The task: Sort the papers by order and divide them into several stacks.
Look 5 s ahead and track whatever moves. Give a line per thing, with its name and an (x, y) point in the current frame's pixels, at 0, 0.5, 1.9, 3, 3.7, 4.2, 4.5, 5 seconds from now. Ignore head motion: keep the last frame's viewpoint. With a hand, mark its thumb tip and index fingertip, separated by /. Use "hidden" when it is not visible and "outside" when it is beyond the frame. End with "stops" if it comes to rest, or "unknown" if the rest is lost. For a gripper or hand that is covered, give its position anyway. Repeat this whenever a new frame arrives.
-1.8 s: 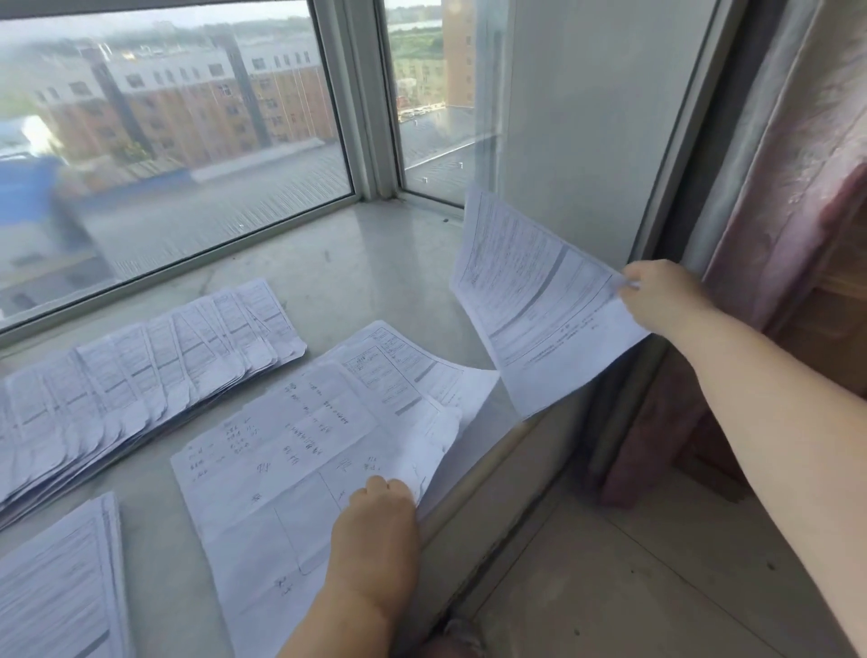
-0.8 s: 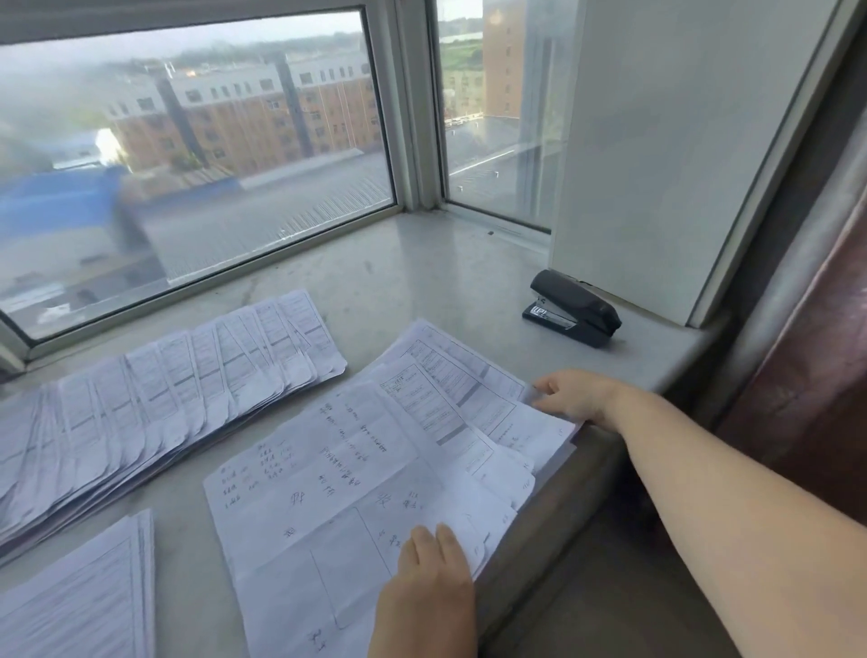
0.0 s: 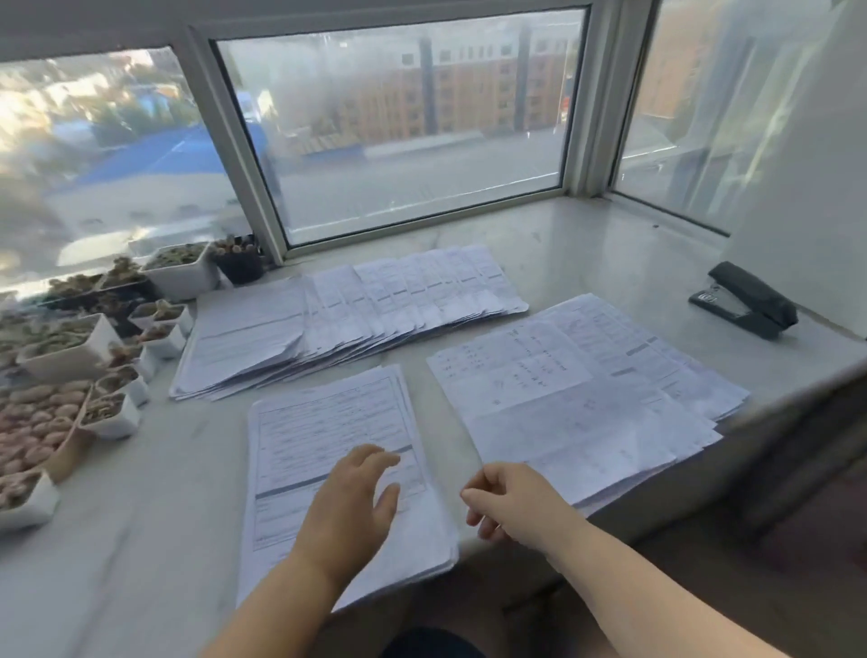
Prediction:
printed form sheet: (332, 454) (332, 454) (351, 479) (352, 478) (489, 232) (360, 247) (336, 261) (276, 256)
left hand: (400, 479)/(404, 452) (400, 584)/(393, 564) (376, 551)/(374, 570) (365, 548)/(349, 551) (269, 378)/(262, 356) (322, 357)/(303, 334) (311, 356)/(302, 336) (314, 347)/(296, 330)
right hand: (467, 495)/(467, 503) (435, 535)/(437, 523) (413, 519)/(418, 536) (391, 460)/(398, 520) (479, 289)/(480, 272) (360, 288)/(354, 283) (355, 295)/(352, 297) (315, 296)/(309, 296)

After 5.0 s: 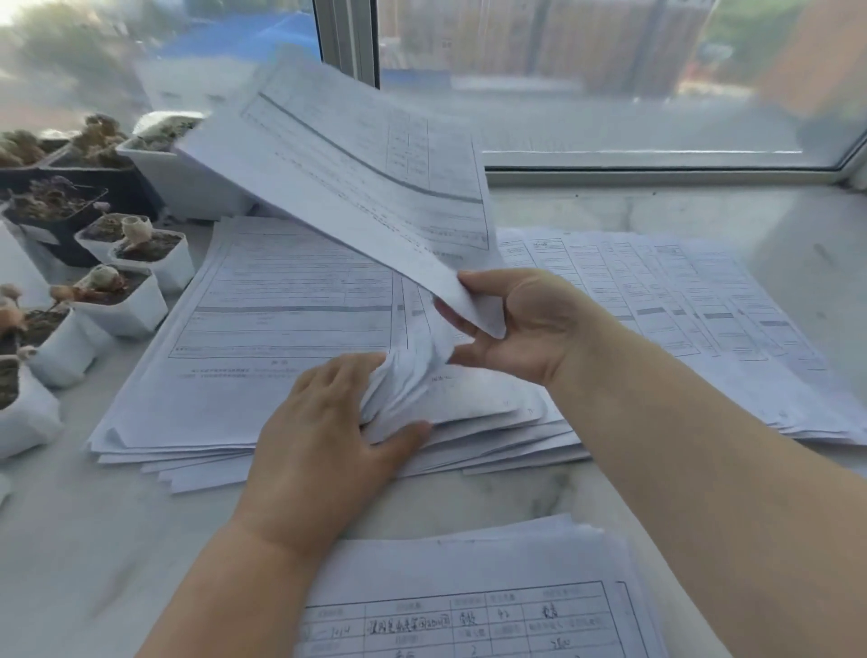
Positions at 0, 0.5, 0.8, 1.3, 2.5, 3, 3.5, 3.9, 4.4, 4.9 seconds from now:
printed form sheet: (366, 176) (408, 172) (531, 229) (456, 318) hidden hidden hidden hidden hidden hidden
printed form sheet: (481, 608) (481, 608) (481, 608) (481, 608) (481, 608) (481, 608) (481, 608) (410, 630) (416, 619) (415, 613)
left hand: (429, 414)/(390, 351) (321, 375)/(343, 358) (243, 353)/(263, 382) (358, 408)/(386, 347) (375, 417)/(397, 372) (481, 459)/(460, 367) unknown
right hand: (448, 290)/(435, 286) (486, 281)/(481, 264) (629, 275)/(614, 257) (455, 337)/(462, 323) (533, 307)/(515, 323) outside outside unknown

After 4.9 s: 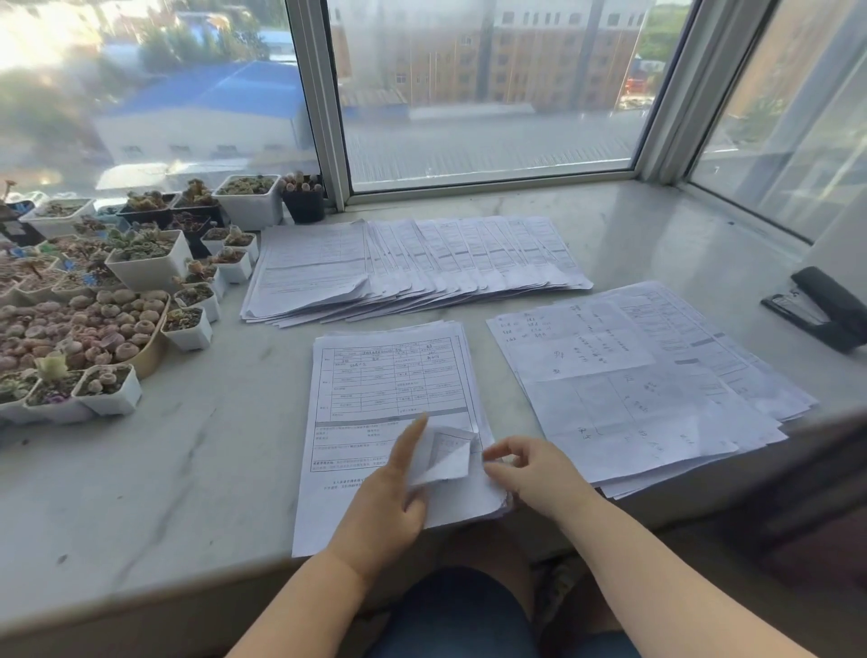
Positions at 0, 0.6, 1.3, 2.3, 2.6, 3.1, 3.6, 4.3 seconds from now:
printed form sheet: (393, 421) (505, 323) (719, 291) (649, 380) hidden hidden hidden hidden
printed form sheet: hidden (381, 405) (381, 405) (381, 405) (381, 405) (381, 405) (381, 405) (396, 422)
creased papers with handwritten notes: (614, 380) (614, 380) (614, 380) (595, 369) (610, 375) stops
left hand: (417, 494)/(430, 414) (553, 441)/(521, 386) (712, 438)/(715, 410) (710, 399)/(702, 366) (723, 427)/(717, 399) (510, 519)/(493, 480) (473, 526)/(473, 501) (450, 500)/(451, 496)
right hand: (486, 464)/(484, 466) (586, 384)/(583, 377) (820, 347)/(800, 336) (740, 370)/(728, 371) (789, 369)/(784, 376) (524, 476)/(528, 478) (495, 485)/(504, 473) (484, 494)/(487, 459)

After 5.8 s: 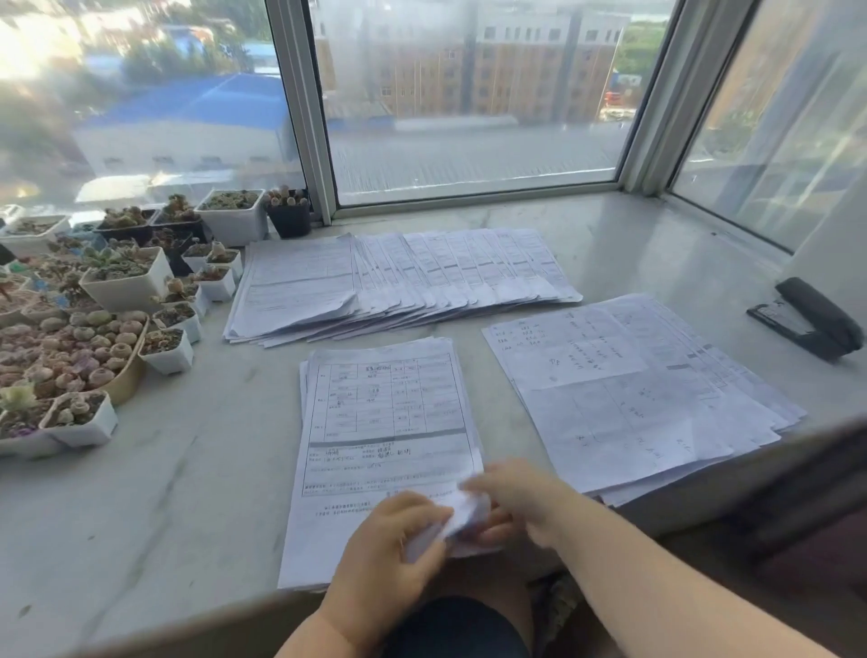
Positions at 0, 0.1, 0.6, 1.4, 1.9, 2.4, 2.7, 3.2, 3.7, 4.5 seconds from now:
printed form sheet: (386, 441) (388, 442) (535, 195) (426, 226) (415, 218) (443, 207) (452, 202) (490, 228) (444, 303) hidden
left hand: (455, 541)/(461, 529) (454, 531)/(455, 506) (394, 284)/(388, 259) (434, 300)/(430, 292) (424, 291)/(433, 276) (406, 282)/(414, 291) (377, 269)/(382, 289) (372, 264)/(386, 275) (412, 286)/(421, 293) (444, 304)/(459, 306)
right hand: (458, 485)/(458, 498) (487, 493)/(463, 484) (556, 248)/(541, 225) (471, 264)/(464, 254) (461, 260)/(454, 251) (475, 254)/(468, 238) (491, 251)/(482, 236) (524, 245)/(511, 235) (456, 289)/(445, 286) (502, 390)/(494, 389)

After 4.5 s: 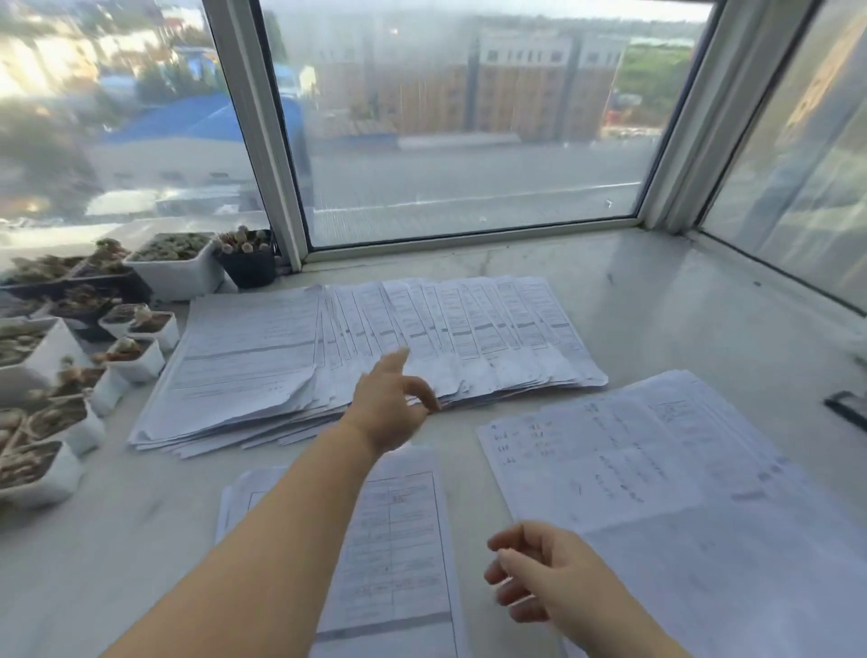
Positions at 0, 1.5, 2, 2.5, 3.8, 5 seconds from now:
printed form sheet: (386, 577) (361, 539) (362, 538) (364, 538) (470, 341) (521, 254)
left hand: (424, 405)/(443, 411) outside outside outside (471, 578)/(458, 481) (455, 373)/(466, 339)
right hand: (502, 560)/(491, 557) outside outside outside (572, 445)/(559, 440) (523, 340)/(522, 325)

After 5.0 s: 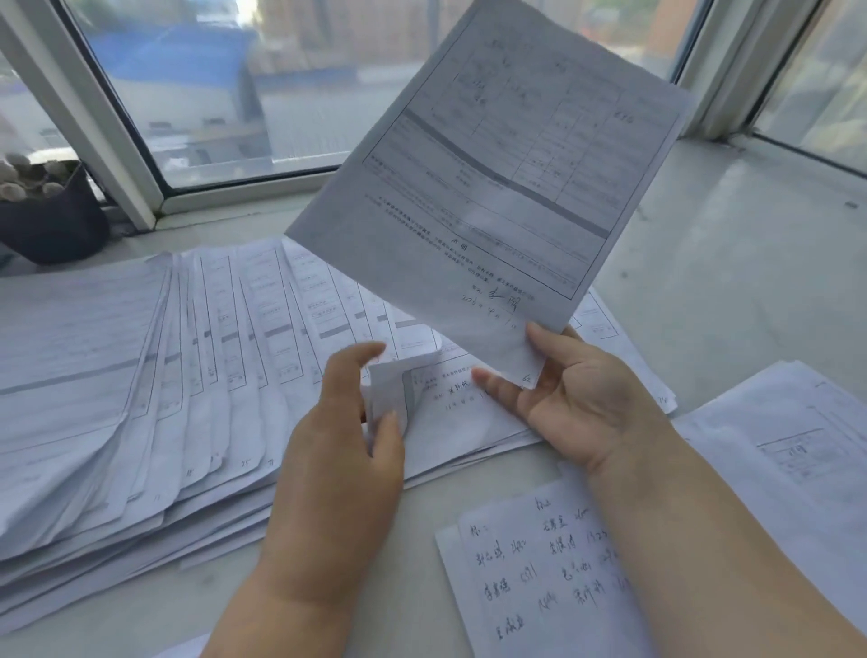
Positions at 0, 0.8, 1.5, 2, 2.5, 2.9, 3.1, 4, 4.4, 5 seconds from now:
printed form sheet: (501, 183) (578, 223) hidden hidden hidden hidden hidden hidden hidden hidden
printed form sheet: outside outside outside outside outside outside outside outside stops
left hand: (392, 413)/(406, 349) (276, 396)/(276, 330) (431, 426)/(438, 411) (391, 613)/(393, 480) unknown
right hand: (518, 329)/(514, 303) (711, 267)/(682, 252) (540, 332)/(531, 326) outside unknown

